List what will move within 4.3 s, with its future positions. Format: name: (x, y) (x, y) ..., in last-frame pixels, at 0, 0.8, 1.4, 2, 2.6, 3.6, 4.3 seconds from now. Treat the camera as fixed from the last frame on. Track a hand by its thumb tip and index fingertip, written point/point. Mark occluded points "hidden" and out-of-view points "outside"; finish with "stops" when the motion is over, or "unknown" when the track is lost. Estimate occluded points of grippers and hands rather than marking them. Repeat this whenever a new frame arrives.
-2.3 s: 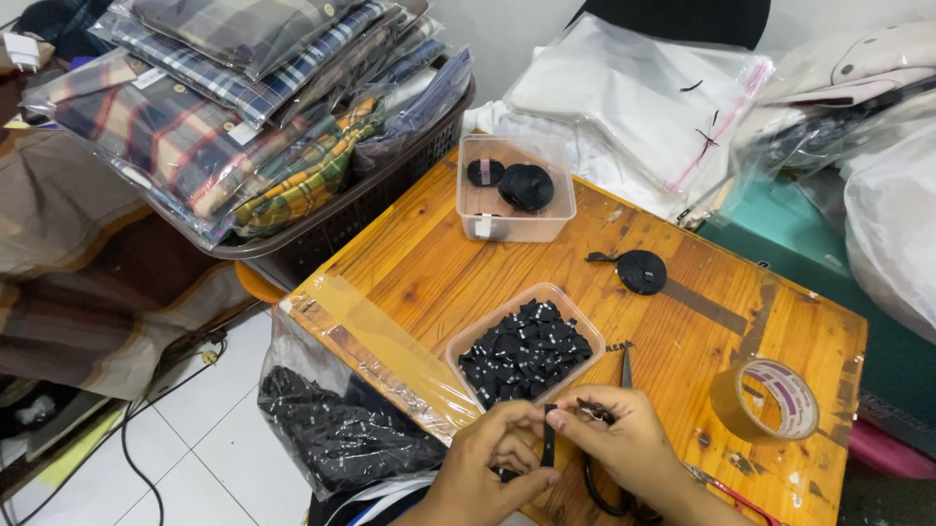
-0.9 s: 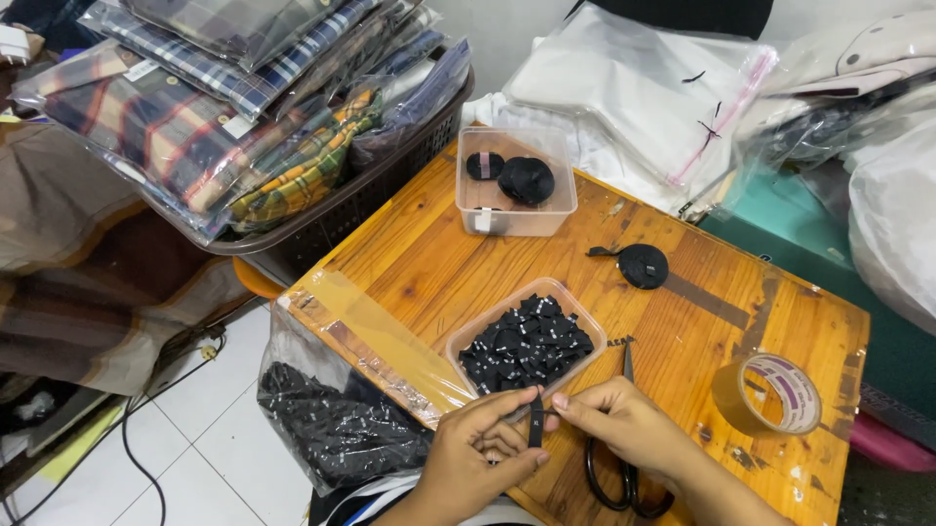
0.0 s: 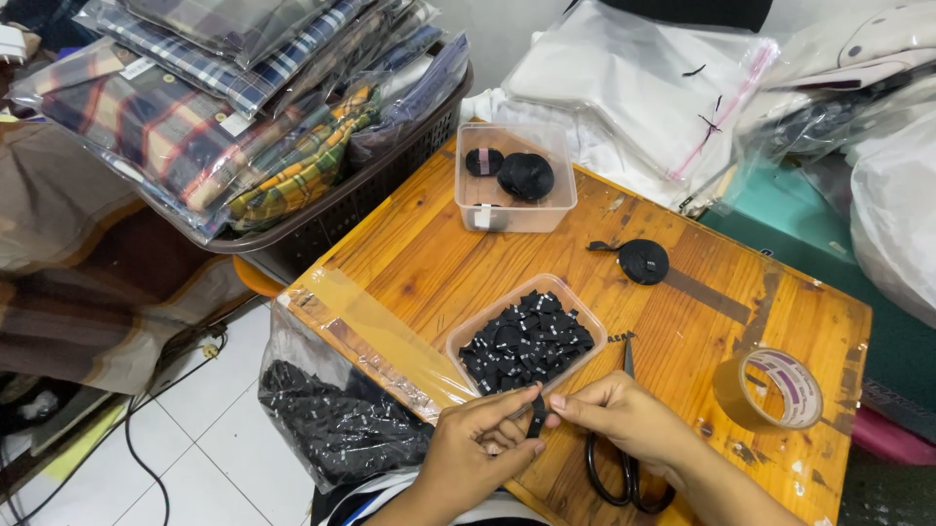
small black thread snips: (554, 409) (565, 408) (587, 407) (597, 400) (589, 411) (567, 388) (550, 406)
left hand: (540, 441)/(540, 388) (547, 459)/(503, 346) (543, 441)/(547, 408) (545, 445)/(545, 436) (542, 441)/(542, 419) (540, 439)/(535, 384) (536, 438)/(536, 386)
right hand: (553, 404)/(543, 421) (533, 415)/(521, 410) (544, 415)/(535, 417) (552, 399)/(555, 420) (547, 410)/(534, 414) (576, 374)/(551, 409) (549, 396)/(542, 428)

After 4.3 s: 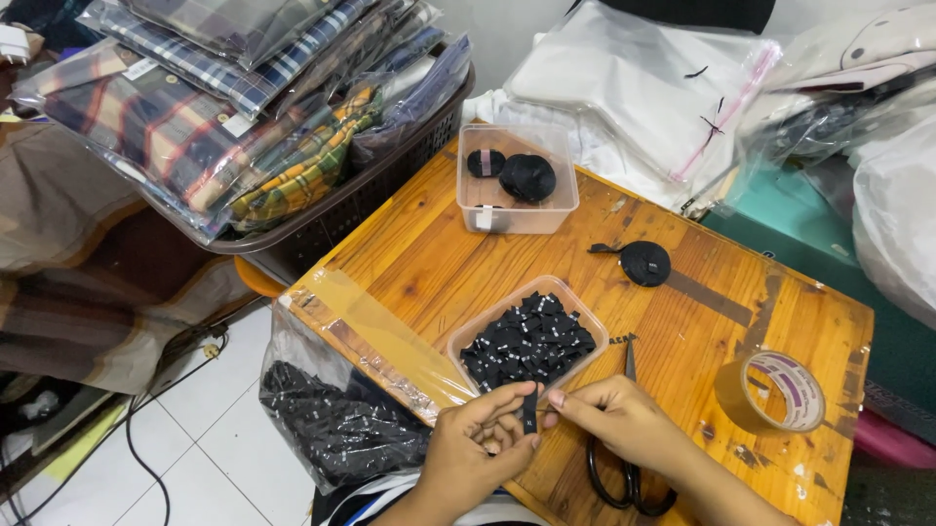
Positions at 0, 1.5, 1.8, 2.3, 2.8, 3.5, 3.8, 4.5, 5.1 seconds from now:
black label ribbon strip: (529, 412) (537, 431) (549, 456) (536, 429) (547, 417) (548, 440) (529, 425) (540, 436) (539, 433)
small black thread snips: (551, 408) (585, 400) (553, 418) (560, 396) (614, 403) (595, 395) (572, 403) (551, 417) (551, 414)
plastic tray of cut black labels: (528, 343) (536, 354) (537, 362) stops
left hand: (537, 440)/(538, 387) (543, 450)/(506, 355) (548, 479)/(514, 361) (543, 448)/(505, 355) (538, 435)/(543, 414) (558, 470)/(563, 418) (553, 459)/(546, 394) stops
right hand: (550, 398)/(543, 430) (551, 384)/(580, 424) (559, 395)/(525, 412) (563, 398)/(536, 393) (571, 402)/(563, 406) (566, 396)/(549, 400) (576, 389)/(566, 422) (555, 405)/(549, 442) (553, 407)/(543, 433)

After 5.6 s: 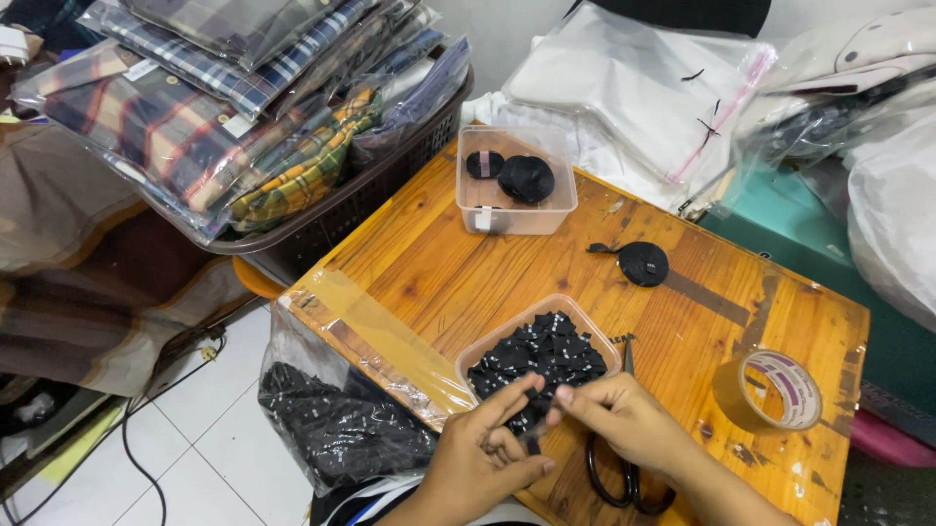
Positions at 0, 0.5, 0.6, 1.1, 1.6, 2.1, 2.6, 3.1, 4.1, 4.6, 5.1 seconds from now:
black label ribbon strip: (532, 444) (537, 440) (536, 436) (537, 451) (533, 421) (552, 439) (544, 436) (531, 425) (536, 434) (537, 441) (543, 460)
small black thread snips: (550, 405) (574, 396) (576, 403) (561, 416) (595, 404) (591, 404) (567, 385) (555, 414) (545, 417) (545, 420) (582, 389)
left hand: (554, 465)/(540, 373) (554, 453)/(475, 338) (551, 450)/(472, 338) (547, 457)/(503, 352) (540, 437)/(541, 405) (556, 472)/(551, 440) (550, 464)/(550, 410) (545, 453)/(539, 390) (550, 462)/(543, 392) (550, 467)/(543, 389) (552, 477)/(496, 358)
right hand: (557, 396)/(542, 422) (549, 402)/(543, 411) (543, 410)/(561, 444) (532, 428)/(565, 451) (551, 417)/(558, 430) (553, 406)/(569, 434) (581, 389)/(541, 386) (557, 400)/(566, 437) (547, 410)/(550, 442) (546, 412)/(559, 447) (548, 403)/(551, 413)

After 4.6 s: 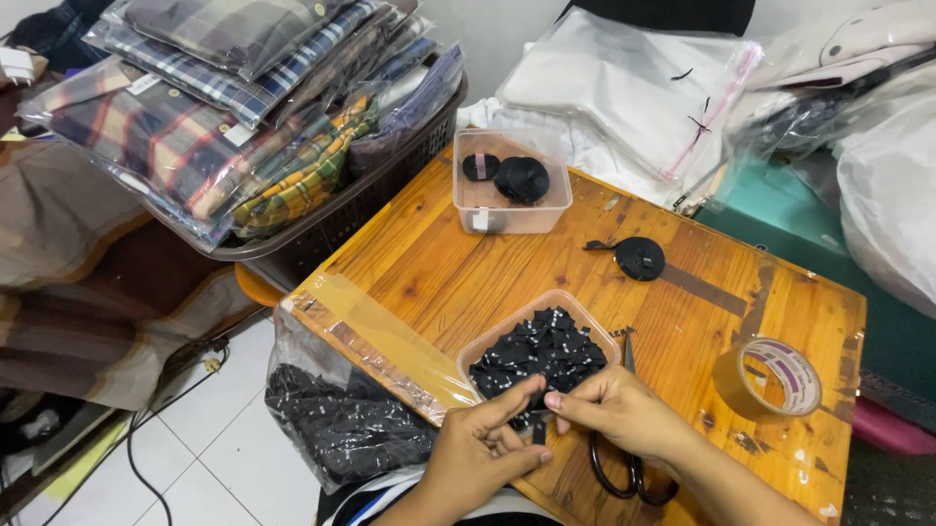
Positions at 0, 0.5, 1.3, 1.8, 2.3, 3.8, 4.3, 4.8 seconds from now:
black label ribbon strip: (538, 431) (544, 449) (542, 427) (544, 428) (543, 424) stops
small black thread snips: (546, 411) (581, 379) (577, 395) (592, 402) (588, 402) (552, 412) stops
left hand: (552, 456)/(543, 379) (554, 465)/(496, 351) (549, 450)/(473, 336) (545, 440)/(541, 393) stops
right hand: (546, 403)/(560, 437) (548, 394)/(551, 404) (545, 404)/(584, 430) (550, 422)/(555, 429) (547, 415)/(558, 430) (544, 401)/(575, 442) stops

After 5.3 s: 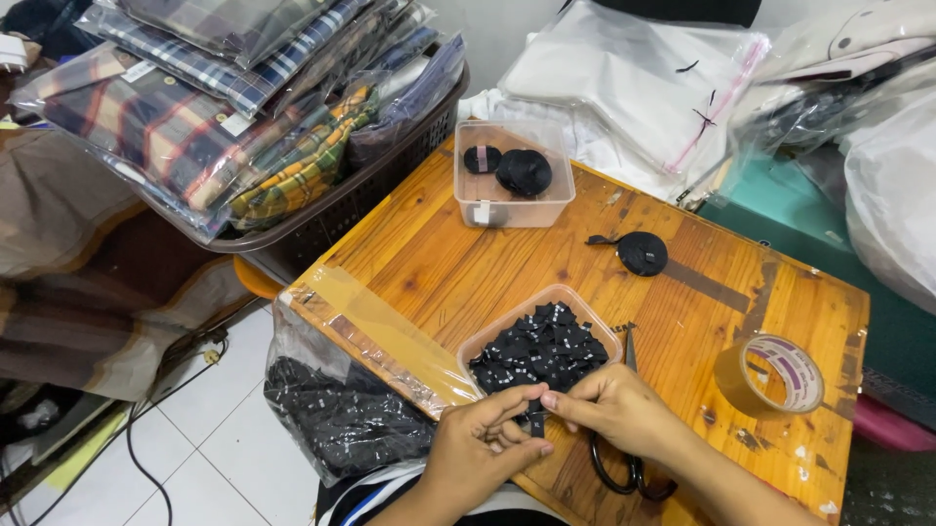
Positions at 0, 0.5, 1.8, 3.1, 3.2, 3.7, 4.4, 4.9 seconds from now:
black label ribbon strip: (535, 421) (539, 430) (541, 438) (558, 421) (557, 429) (552, 438) (529, 415) (533, 418)
small black thread snips: (548, 409) (541, 414) (584, 370) (606, 390) (601, 400) (584, 388) (553, 405) (544, 406)
left hand: (555, 450)/(547, 389) (555, 449)/(545, 378) (556, 460)/(492, 343) (554, 444)/(551, 441) (561, 455)/(548, 460) (559, 468)/(562, 421) (546, 448)/(535, 381) (545, 446)/(536, 379)
right hand: (541, 401)/(581, 439) (536, 404)/(583, 442) (556, 375)/(549, 362) (567, 389)/(559, 387) (556, 400)/(547, 403) (546, 392)/(545, 398) (549, 395)/(560, 436) (546, 393)/(557, 435)

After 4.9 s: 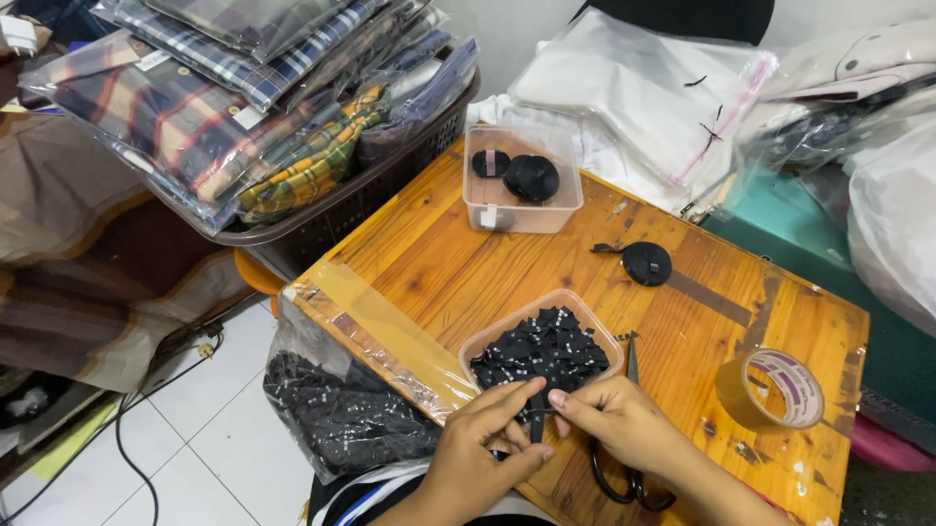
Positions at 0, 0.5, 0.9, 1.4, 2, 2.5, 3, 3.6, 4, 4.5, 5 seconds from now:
black label ribbon strip: (537, 422) (537, 423) (537, 424) (539, 428) (540, 428) (540, 430) (544, 439) (556, 451) stops
small black thread snips: (547, 411) (549, 409) (549, 410) (548, 411) (551, 412) (548, 412) (543, 415) (588, 391) (588, 391) (597, 388) (596, 391)
left hand: (548, 451)/(541, 383) (553, 451)/(542, 379) (551, 452)/(543, 380) (555, 454)/(547, 382) (553, 453)/(553, 391) (557, 459)/(547, 384) (557, 465)/(544, 373) (567, 481)/(550, 366) stops
right hand: (550, 398)/(560, 441) (550, 395)/(557, 439) (548, 396)/(564, 439) (548, 400)/(569, 440) (546, 401)/(565, 440) (545, 402)/(575, 440) (543, 405)/(567, 443) (548, 400)/(545, 407) (548, 404)/(557, 411) (559, 401)/(570, 415) (552, 399)/(553, 405)

